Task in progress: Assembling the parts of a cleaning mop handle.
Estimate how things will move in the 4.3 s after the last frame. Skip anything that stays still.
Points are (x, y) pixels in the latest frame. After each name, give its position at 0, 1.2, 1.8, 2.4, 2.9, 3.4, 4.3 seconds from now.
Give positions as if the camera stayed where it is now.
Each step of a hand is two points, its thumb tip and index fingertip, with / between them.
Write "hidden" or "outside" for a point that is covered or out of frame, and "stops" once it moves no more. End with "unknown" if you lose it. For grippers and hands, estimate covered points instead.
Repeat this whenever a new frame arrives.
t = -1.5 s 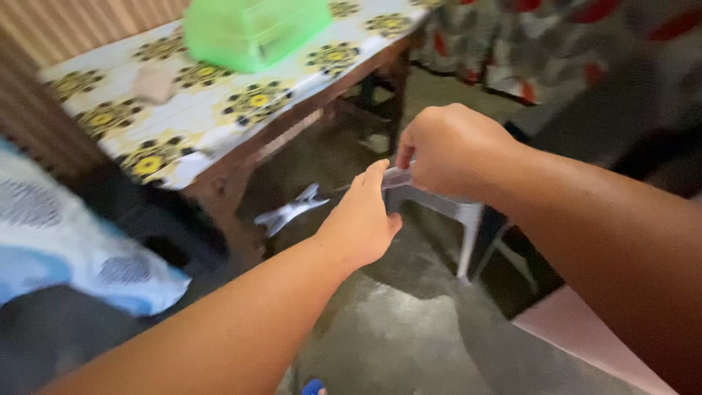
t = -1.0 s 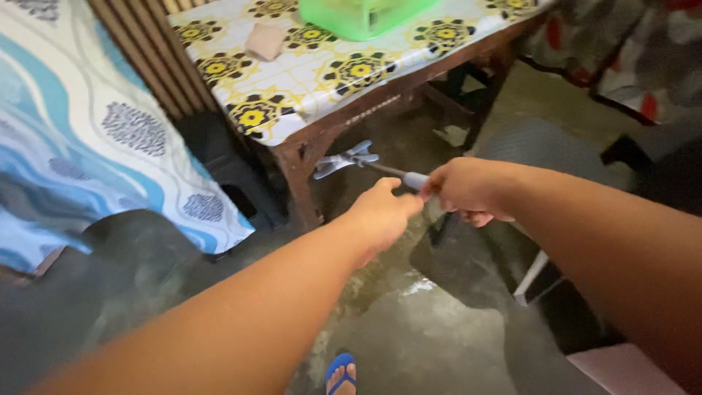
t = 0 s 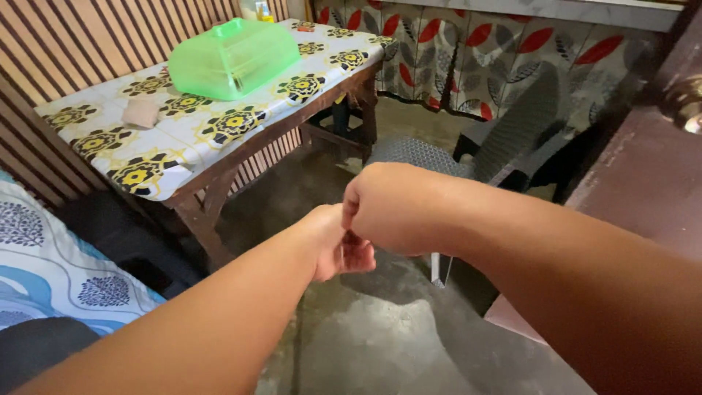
mop with grey handle and X-shaped head: hidden (228, 254) (201, 223) (184, 236) (243, 210) (283, 201) (303, 173)
left hand: (364, 207)/(370, 229) (315, 256)/(325, 242) (305, 209)/(315, 208) (313, 197)/(318, 188) (286, 218)/(304, 213) (294, 194)/(310, 197) (295, 201)/(301, 208)
right hand: (367, 224)/(357, 231) (256, 260)/(259, 250) (246, 196)/(251, 198) (265, 190)/(267, 181) (280, 227)/(279, 222) (223, 195)/(238, 192) (332, 168)/(340, 159)

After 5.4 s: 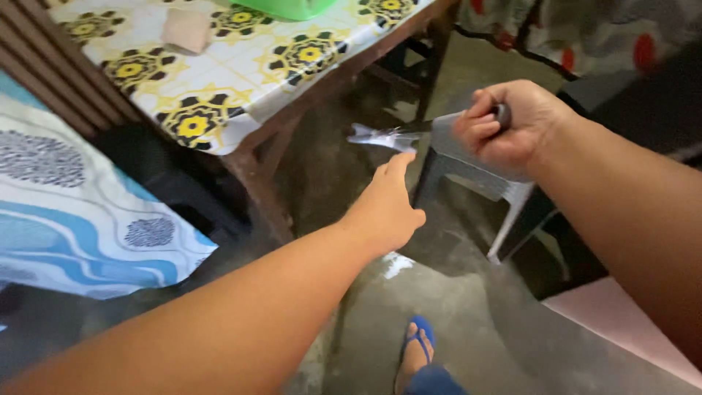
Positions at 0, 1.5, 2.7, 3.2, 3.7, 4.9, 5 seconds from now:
mop with grey handle and X-shaped head: (417, 128) (419, 154) (447, 226) (436, 178) (429, 145) (443, 142) (440, 144)
left hand: (422, 214)/(409, 152) (415, 206)/(412, 137) (556, 212)/(561, 207) (543, 135)/(546, 130) (484, 189)/(499, 179) (518, 151)/(535, 143) (506, 171)/(520, 163)
right hand: (473, 113)/(484, 107) (440, 162)/(452, 155) (600, 221)/(592, 208) (550, 120)/(553, 104) (495, 173)/(499, 164) (520, 143)/(527, 135) (514, 151)/(518, 143)

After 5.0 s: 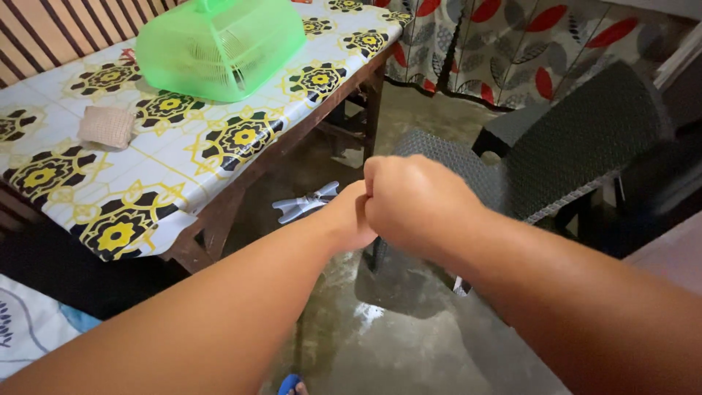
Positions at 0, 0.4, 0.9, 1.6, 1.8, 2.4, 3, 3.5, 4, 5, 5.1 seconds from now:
mop with grey handle and X-shaped head: (318, 202) (308, 203) (285, 202) (306, 195) (293, 204) (278, 193) (302, 190) (297, 192) (291, 194) hidden hidden
left hand: (397, 214)/(410, 204) (395, 227)/(404, 212) (427, 184)/(426, 181) (374, 236)/(382, 226) (383, 207)/(382, 200) (386, 177)/(388, 181) (371, 217)/(382, 205) (405, 190)/(392, 203) (386, 191)/(384, 200) (413, 169)/(405, 184) (410, 167)/(404, 180)
right hand: (371, 209)/(378, 198) (378, 226)/(379, 215) (400, 168)/(406, 159) (363, 234)/(368, 218) (359, 197)/(367, 183) (365, 163)/(372, 156) (353, 222)/(360, 207) (378, 180)/(380, 165) (357, 184)/(368, 174) (378, 167)/(386, 153) (376, 170)/(383, 152)

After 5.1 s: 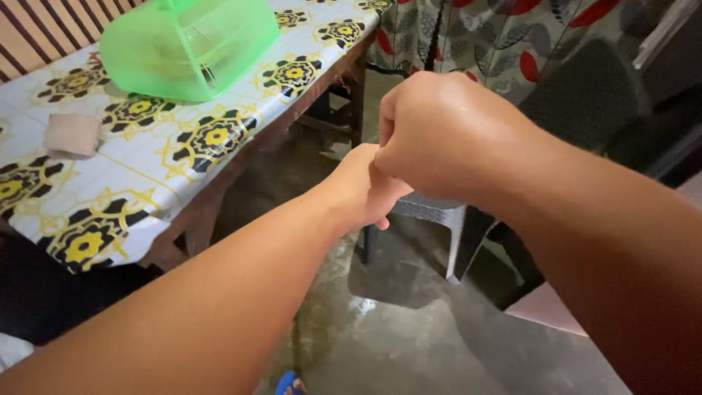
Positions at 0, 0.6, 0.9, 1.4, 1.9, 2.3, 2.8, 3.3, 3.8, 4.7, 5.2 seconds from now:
mop with grey handle and X-shaped head: hidden (303, 199) (332, 184) (393, 152) (296, 184) (323, 207) (299, 169) (269, 131) (296, 144) (371, 202) (271, 171)
left hand: (425, 173)/(417, 185) (379, 227)/(391, 212) (438, 179)/(417, 189) (417, 160)/(410, 176) (365, 214)/(371, 211) (428, 201)/(420, 188) (374, 176)/(379, 171) (314, 164)/(313, 128) (359, 184)/(366, 152) (458, 201)/(457, 195) (355, 186)/(365, 178)
right hand: (393, 178)/(399, 159) (360, 226)/(368, 212) (409, 161)/(412, 145) (399, 132)/(399, 132) (349, 201)/(354, 190) (414, 189)/(415, 176) (360, 168)/(358, 159) (308, 135)/(303, 130) (370, 162)/(361, 165) (490, 195)/(474, 204) (345, 174)/(330, 181)

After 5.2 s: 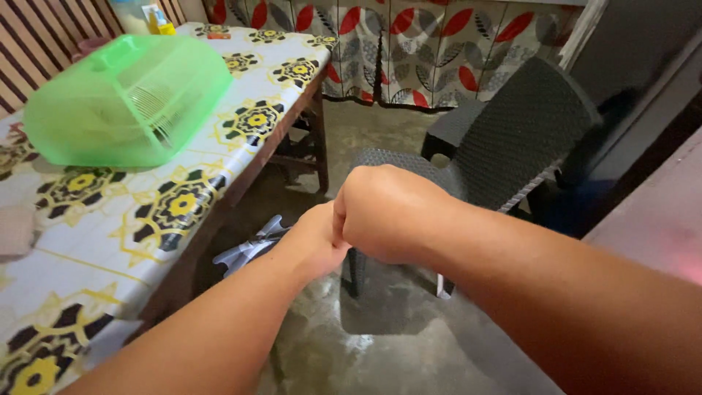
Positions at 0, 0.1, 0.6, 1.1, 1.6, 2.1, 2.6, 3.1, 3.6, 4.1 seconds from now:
mop with grey handle and X-shaped head: (267, 240) (248, 241) (205, 250) (248, 330) outside (231, 375) (256, 279) (274, 284) (294, 284) (330, 226)
left hand: (355, 231)/(364, 221) (339, 237)/(350, 226) (284, 273)/(292, 259) (380, 311)/(364, 292) (420, 356)/(421, 323) (397, 324)/(405, 298) (281, 324)/(280, 284) (303, 244)/(320, 246) (377, 239)/(399, 232) (342, 254)/(349, 258)
right hand: (359, 234)/(343, 243) (335, 237)/(319, 246) (281, 280)/(265, 286) (392, 362)/(368, 352) outside (393, 390)/(377, 378) (313, 285)/(307, 282) (283, 281)/(270, 281) (366, 297)/(356, 283) (363, 217)/(353, 203)

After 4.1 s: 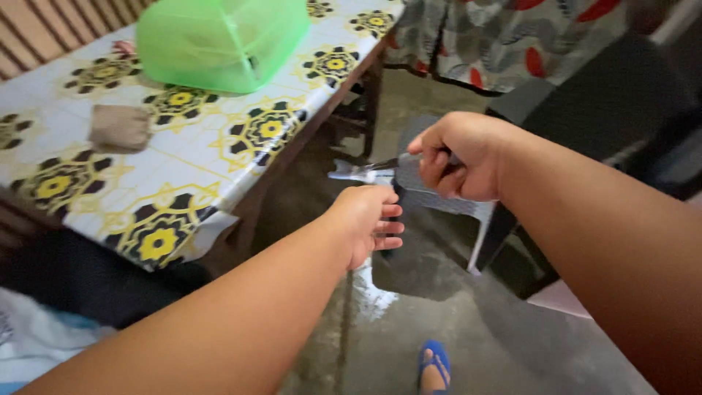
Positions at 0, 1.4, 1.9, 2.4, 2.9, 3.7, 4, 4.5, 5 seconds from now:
mop with grey handle and X-shaped head: (389, 166) (358, 175) (356, 190) (397, 170) (339, 206) (355, 171) (342, 208) (333, 193) (363, 188)
left hand: (394, 194)/(397, 200) (398, 227)/(389, 157) (425, 208)/(420, 182) (388, 228)/(376, 174) (436, 199)/(432, 171) (389, 208)/(383, 158) (440, 196)/(436, 172) (403, 201)/(395, 151) (416, 225)/(403, 164)
right hand: (423, 160)/(413, 148) (416, 186)/(409, 185) (445, 198)/(425, 202) (443, 180)/(432, 173) (431, 198)/(403, 187) (410, 193)/(403, 182) (432, 191)/(416, 180) (403, 164)/(398, 162) (429, 220)/(416, 218)

